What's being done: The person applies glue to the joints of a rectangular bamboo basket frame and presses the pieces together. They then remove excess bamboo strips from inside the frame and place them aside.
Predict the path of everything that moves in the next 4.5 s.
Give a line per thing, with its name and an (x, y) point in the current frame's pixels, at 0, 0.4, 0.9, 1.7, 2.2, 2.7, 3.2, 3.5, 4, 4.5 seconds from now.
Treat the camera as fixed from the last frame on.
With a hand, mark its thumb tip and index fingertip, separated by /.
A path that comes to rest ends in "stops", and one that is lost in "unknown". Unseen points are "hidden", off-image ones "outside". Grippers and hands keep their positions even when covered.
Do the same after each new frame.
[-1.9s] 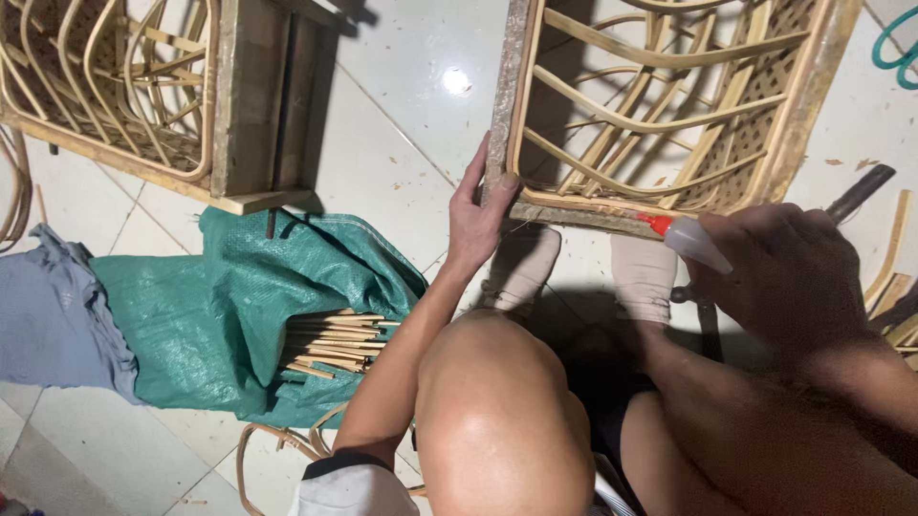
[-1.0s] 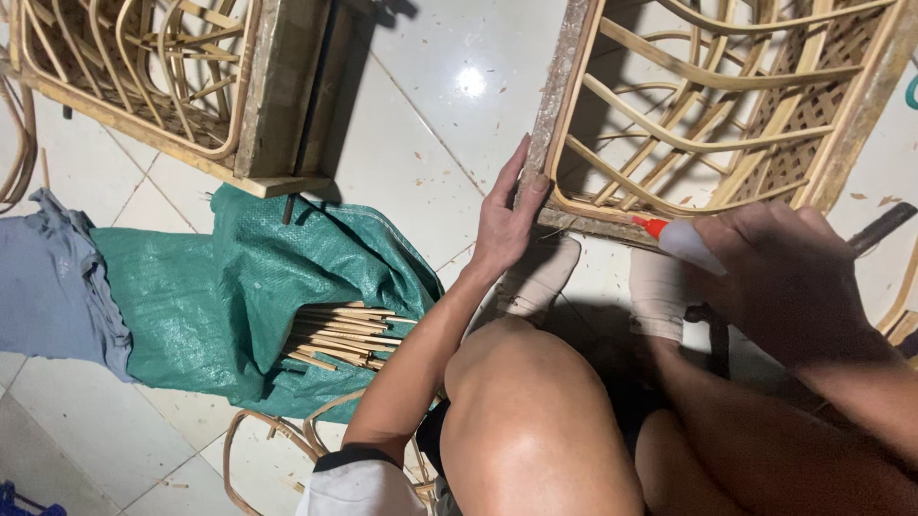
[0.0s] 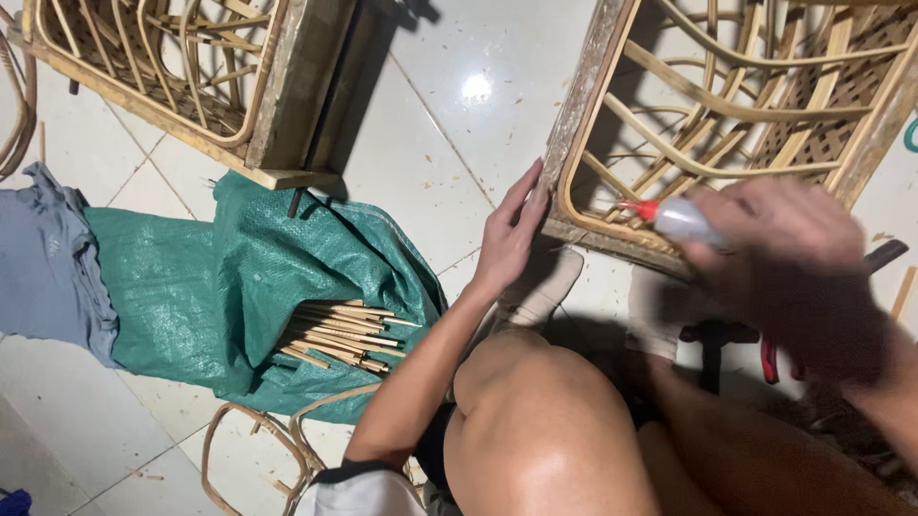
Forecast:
bamboo basket in rectangular wooden frame: (739, 97) (724, 87) (714, 97) (739, 63) (722, 59) (718, 58) (723, 54) (710, 60) (703, 65) (696, 61)
small glue bottle with red nozzle: (680, 219) (617, 118) (585, 119) (628, 9) outside outside outside outside outside outside
left hand: (541, 198)/(537, 162) (542, 202)/(528, 166) (542, 199)/(528, 164) (540, 189)/(525, 157) (535, 184)/(520, 152) (536, 184)/(522, 151) (532, 178)/(519, 146) (526, 178)/(514, 145) stops
right hand: (681, 236)/(700, 198) (658, 94)/(626, 75) (614, 105)/(586, 80) outside outside outside outside outside outside outside

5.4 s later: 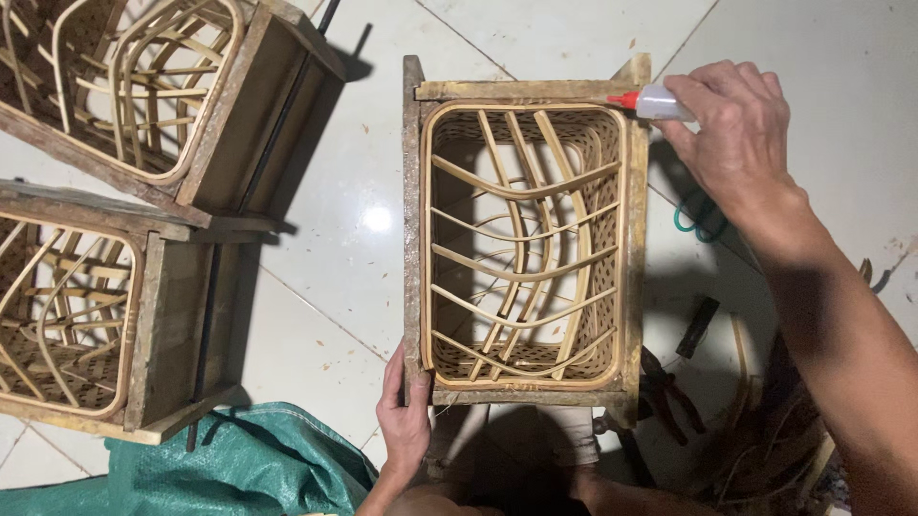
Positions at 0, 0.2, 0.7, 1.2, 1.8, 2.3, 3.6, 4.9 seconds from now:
bamboo basket in rectangular wooden frame: (525, 244) (522, 243) (516, 238) (509, 242) (514, 235) (513, 226) (485, 212) (507, 239)
small glue bottle with red nozzle: (657, 102) (656, 108) (675, 191) (674, 235) (671, 291) (651, 328) (731, 327) (731, 327)
pliers with red and black handles: (664, 393) (664, 393) (664, 393) (664, 393) (664, 393) hidden (669, 356) (483, 336)
left hand: (422, 372)/(406, 342) (424, 373)/(405, 342) (424, 372)/(406, 343) (418, 378)/(402, 351) (421, 374)/(405, 346) (422, 367)/(405, 343) (409, 369)/(386, 348) (467, 354)/(478, 386)
right hand: (667, 116)/(671, 93) (668, 124)/(669, 99) (660, 204)/(649, 199) (653, 222)/(638, 240) (651, 272)/(636, 289) (647, 318)/(634, 324) (667, 381)/(706, 354) (516, 353)/(533, 334)

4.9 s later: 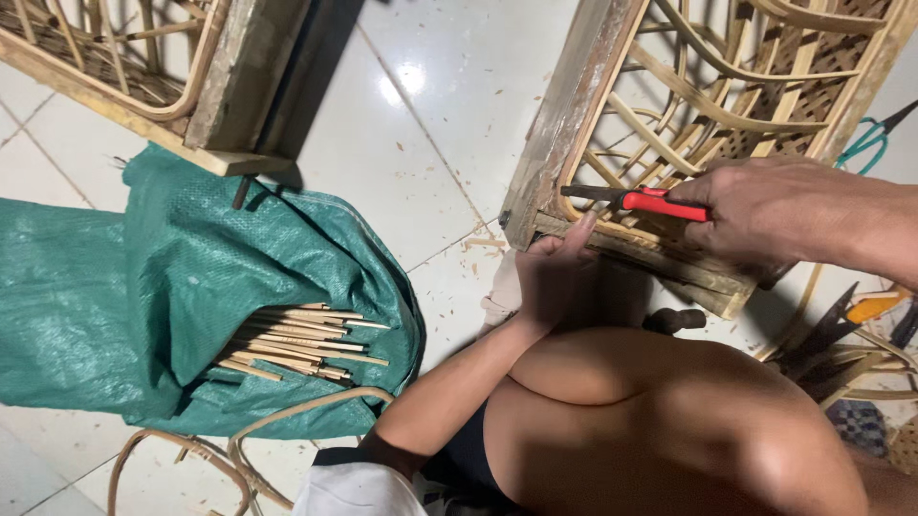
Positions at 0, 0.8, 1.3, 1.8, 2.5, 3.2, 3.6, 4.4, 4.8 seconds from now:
bamboo basket in rectangular wooden frame: (710, 93) (712, 100) (707, 85) (716, 82) (760, 82) (755, 124) (705, 98) (705, 90) (717, 69)
pliers with red and black handles: (643, 201) (636, 202) (627, 197) (630, 192) (738, 155) (843, 381) (764, 333) stops
left hand: (586, 224)/(583, 262) (584, 228)/(584, 261) (577, 223)/(570, 260) (583, 218)/(578, 255) (577, 273)/(536, 202) (563, 252)/(531, 175) (551, 183)/(525, 128) (555, 172)/(525, 111) (567, 77)/(571, 5)
right hand: (688, 226)/(701, 214) (679, 224)/(689, 226) (701, 218)/(697, 224) (698, 216)/(719, 229) (803, 211)/(816, 205) (722, 353)/(736, 343) (774, 345)/(813, 332) (839, 262)/(837, 246) (765, 262)/(741, 242)

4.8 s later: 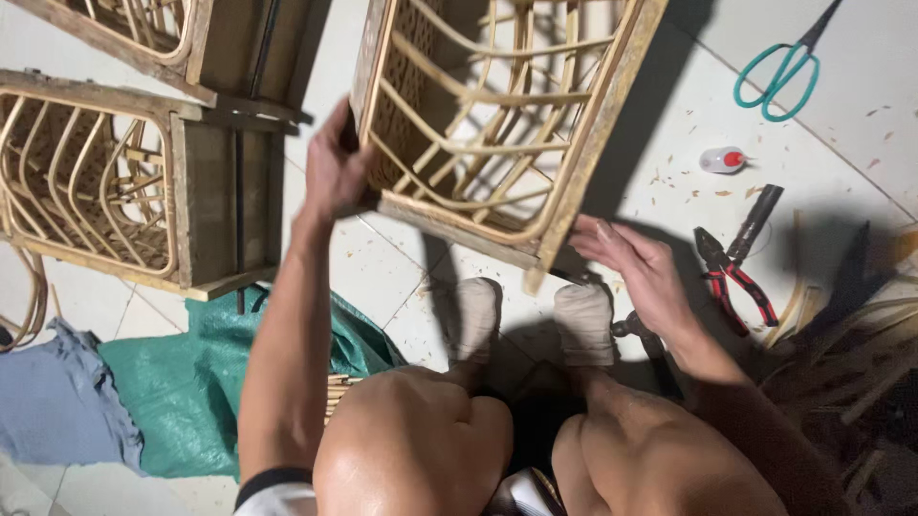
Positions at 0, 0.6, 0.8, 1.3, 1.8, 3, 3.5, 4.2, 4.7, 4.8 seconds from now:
bamboo basket in rectangular wooden frame: (499, 86) (487, 95) (482, 96) (474, 112) (472, 114) (474, 109) (471, 105) (475, 88) (469, 73) (469, 73)
small glue bottle with red nozzle: (723, 159) (717, 173) (694, 168) (556, 147) (521, 148) (569, 83) (581, 59) outside outside outside
left hand: (375, 147)/(359, 97) (500, 257)/(489, 231) (521, 281)/(500, 232) (528, 271)/(505, 223) (525, 268)/(502, 223) (522, 265)/(502, 221) (515, 261)/(497, 218) (516, 265)/(496, 220) (383, 203)/(347, 170) (335, 172)/(294, 141)
right hand: (614, 229)/(599, 215) (700, 180)/(731, 164) (684, 173)/(711, 161) (604, 147)/(582, 124) (582, 134)/(552, 120) (618, 66)/(591, 59) (630, 37)/(615, 35) outside outside outside

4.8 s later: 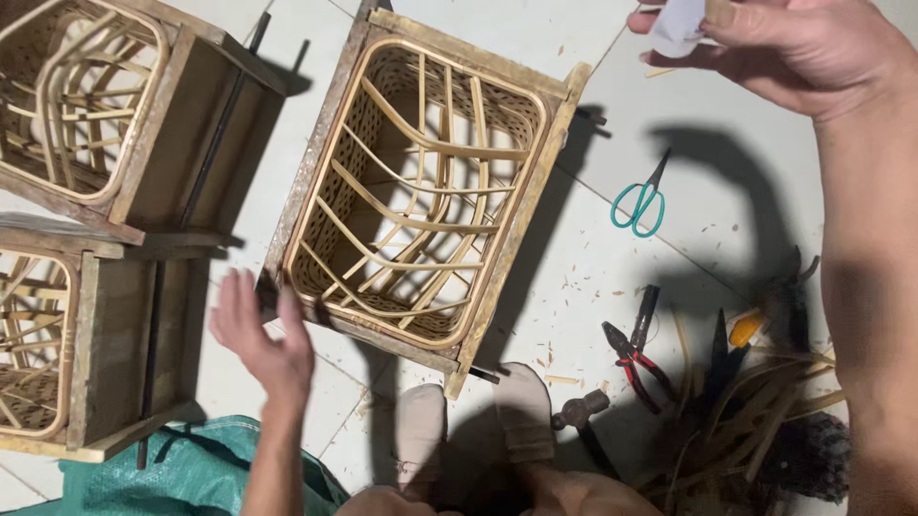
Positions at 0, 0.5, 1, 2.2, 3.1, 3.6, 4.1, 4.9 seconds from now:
bamboo basket in rectangular wooden frame: (419, 195) (430, 185) (427, 197) (421, 201) (411, 192) (383, 222) (367, 225) (365, 219)
small glue bottle with red nozzle: (680, 23) (564, 57) (511, 76) (457, 66) (387, 39) (318, 136) (309, 168) (301, 187)
left hand: (292, 294)/(249, 270) (318, 291)/(289, 285) (332, 303)/(306, 290) (338, 303)/(311, 295) (302, 275)/(298, 273) (257, 288)/(260, 284) (286, 310)/(247, 302) (303, 330)/(299, 323)
right hand: (706, 18)/outside (556, 82)/(566, 53) (522, 94)/(516, 61) (468, 77)/(463, 53) (408, 47)/(379, 19) (335, 126)/(302, 118) (325, 150)/(295, 150) (328, 186)/(291, 173)

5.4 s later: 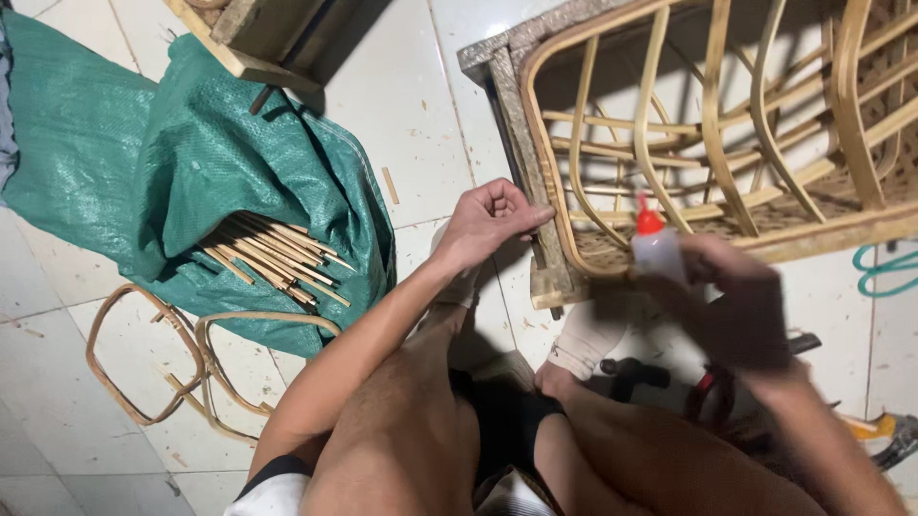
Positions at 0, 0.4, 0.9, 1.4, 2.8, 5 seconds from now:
bamboo basket in rectangular wooden frame: (746, 115) (722, 147) (714, 157) (741, 135) (701, 108) (789, 108)
small glue bottle with red nozzle: (656, 251) (587, 294) (587, 305) (581, 256) outside hidden
left hand: (538, 212)/(526, 215) (525, 215)/(516, 219) (527, 217)/(516, 220) (529, 212)/(521, 216) (502, 199)/(488, 206) outside
right hand: (646, 280)/(657, 254) (577, 310)/(599, 301) (578, 322)/(589, 314) (563, 274)/(589, 259) outside unknown

